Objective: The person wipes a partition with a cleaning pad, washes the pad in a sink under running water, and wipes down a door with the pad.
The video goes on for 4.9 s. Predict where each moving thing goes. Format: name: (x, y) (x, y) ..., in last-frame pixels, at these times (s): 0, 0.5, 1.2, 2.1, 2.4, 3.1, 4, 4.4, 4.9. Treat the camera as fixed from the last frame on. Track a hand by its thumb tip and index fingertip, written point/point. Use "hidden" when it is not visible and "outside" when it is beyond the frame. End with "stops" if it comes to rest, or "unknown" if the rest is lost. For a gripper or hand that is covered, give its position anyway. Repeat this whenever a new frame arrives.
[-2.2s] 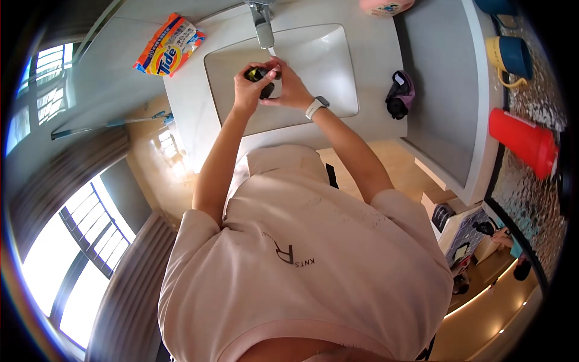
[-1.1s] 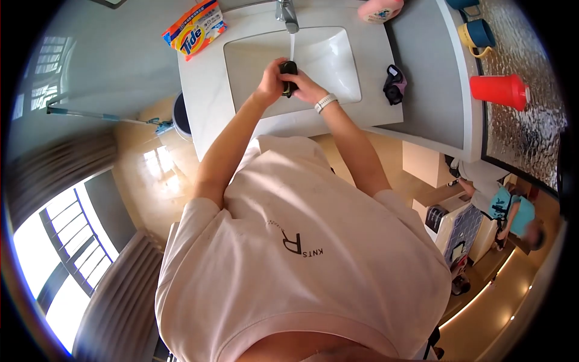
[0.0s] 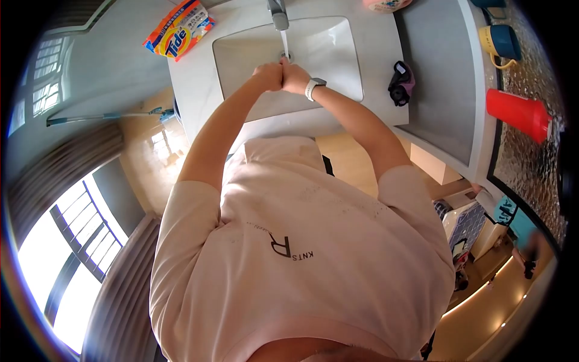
dark gray cleaning pad: (281, 75) (289, 87) (311, 221) (337, 256) (355, 257) (420, 257) (477, 226) (494, 207) (498, 179)
left hand: (279, 81)/(277, 76) (286, 99)/(286, 90) (321, 105)/(334, 84) (329, 256)/(334, 247) (351, 258)/(358, 252) (420, 255)/(422, 249) (477, 221)/(478, 217) (494, 211)/(495, 208) (498, 184)/(497, 180)
right hand: (278, 75)/(281, 65) (289, 85)/(285, 75) (311, 217)/(319, 217) (330, 263)/(338, 259) (349, 261)/(356, 260) (415, 262)/(416, 265) (477, 235)/(477, 233) (529, 238)/(530, 241) (511, 194)/(510, 189)

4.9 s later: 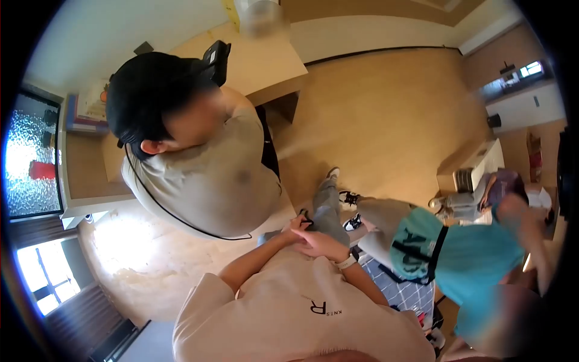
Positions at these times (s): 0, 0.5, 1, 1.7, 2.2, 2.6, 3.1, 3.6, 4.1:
dark gray cleaning pad: (305, 220) (367, 143) (429, 86) (463, 59) (475, 52) (481, 47) (491, 50) (502, 60) (512, 75)
left hand: (308, 229)/(308, 223) (365, 137)/(367, 140) (433, 87)/(430, 85) (468, 61)/(469, 61) (479, 53)/(480, 52) (484, 48)/(484, 48) (494, 52)/(494, 53) (505, 63)/(506, 64) (512, 62)/(514, 62)
right hand: (302, 247)/(293, 234) (522, 151)/(521, 141) (437, 93)/(431, 93) (464, 66)/(461, 60) (473, 54)/(469, 50) (480, 50)/(477, 46) (489, 51)/(487, 49) (499, 60)/(498, 60) (512, 73)/(511, 73)

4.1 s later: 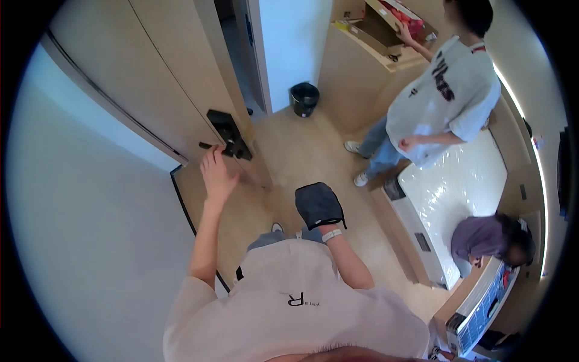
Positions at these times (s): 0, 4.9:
dark gray cleaning pad: (318, 205) outside
wooden door with black handle: (158, 81) (188, 36)
left hand: (237, 170)/(227, 151) (238, 99)/(234, 100)

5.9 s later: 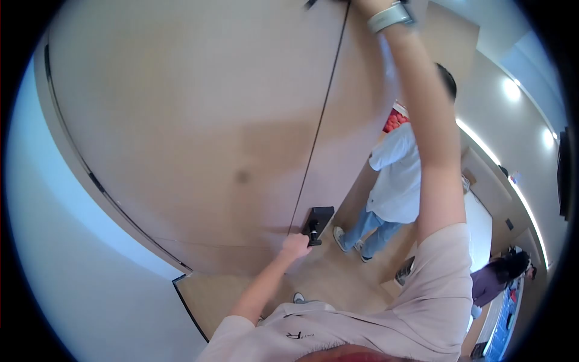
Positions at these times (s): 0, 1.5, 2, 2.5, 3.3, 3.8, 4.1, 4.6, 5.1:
dark gray cleaning pad: (337, 2) (190, 67) hidden (153, 156) (97, 113) (107, 47) hidden (302, 208) (469, 78)
wooden door with black handle: (217, 127) (231, 95) (222, 88) (219, 86) (228, 78) (239, 88) (217, 88) (229, 88) (246, 117)
left hand: (310, 249)/(304, 245) (308, 264)/(304, 259) (307, 266)/(303, 261) (310, 267)/(306, 262) (303, 288)/(300, 281) (301, 287)/(298, 282) (302, 289)/(298, 284) (303, 289)/(299, 283) (308, 288)/(302, 282)
right hand: outside (193, 96)/(155, 80) unknown

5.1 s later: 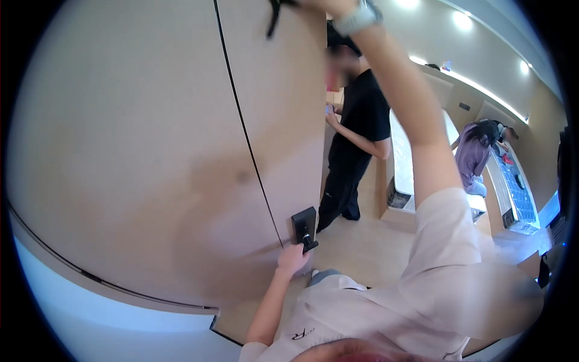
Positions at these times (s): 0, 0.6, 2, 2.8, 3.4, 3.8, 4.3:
dark gray cleaning pad: (294, 3) (307, 198) hidden (376, 347) (308, 337) outside outside
wooden door with black handle: (172, 145) (191, 179) (212, 299) outside outside hidden hidden
left hand: (309, 254)/(301, 252) (312, 255)/(305, 254) (350, 325)/(336, 329) (347, 335)/(323, 339) (340, 342)/(324, 346) outside outside
right hand: outside (310, 209)/(306, 201) unknown

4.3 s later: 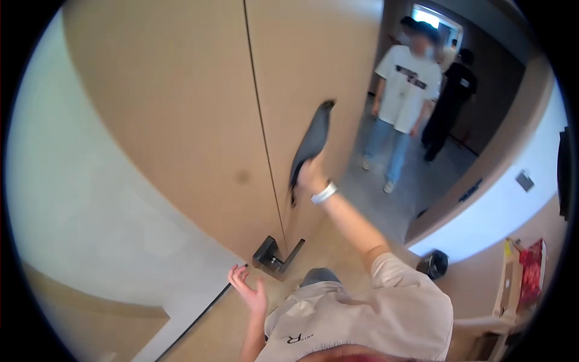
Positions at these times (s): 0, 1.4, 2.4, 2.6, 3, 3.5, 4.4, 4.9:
dark gray cleaning pad: (310, 148) hidden hidden (145, 36) (209, 138) (262, 15) (354, 232) (365, 273)
wooden door with black handle: (240, 122) (224, 120) (238, 104) (240, 101) (243, 100) (258, 121) stops
left hand: (256, 274)/(248, 270) (261, 225)/(253, 228) unknown
right hand: (306, 152)/(319, 127) outside unknown

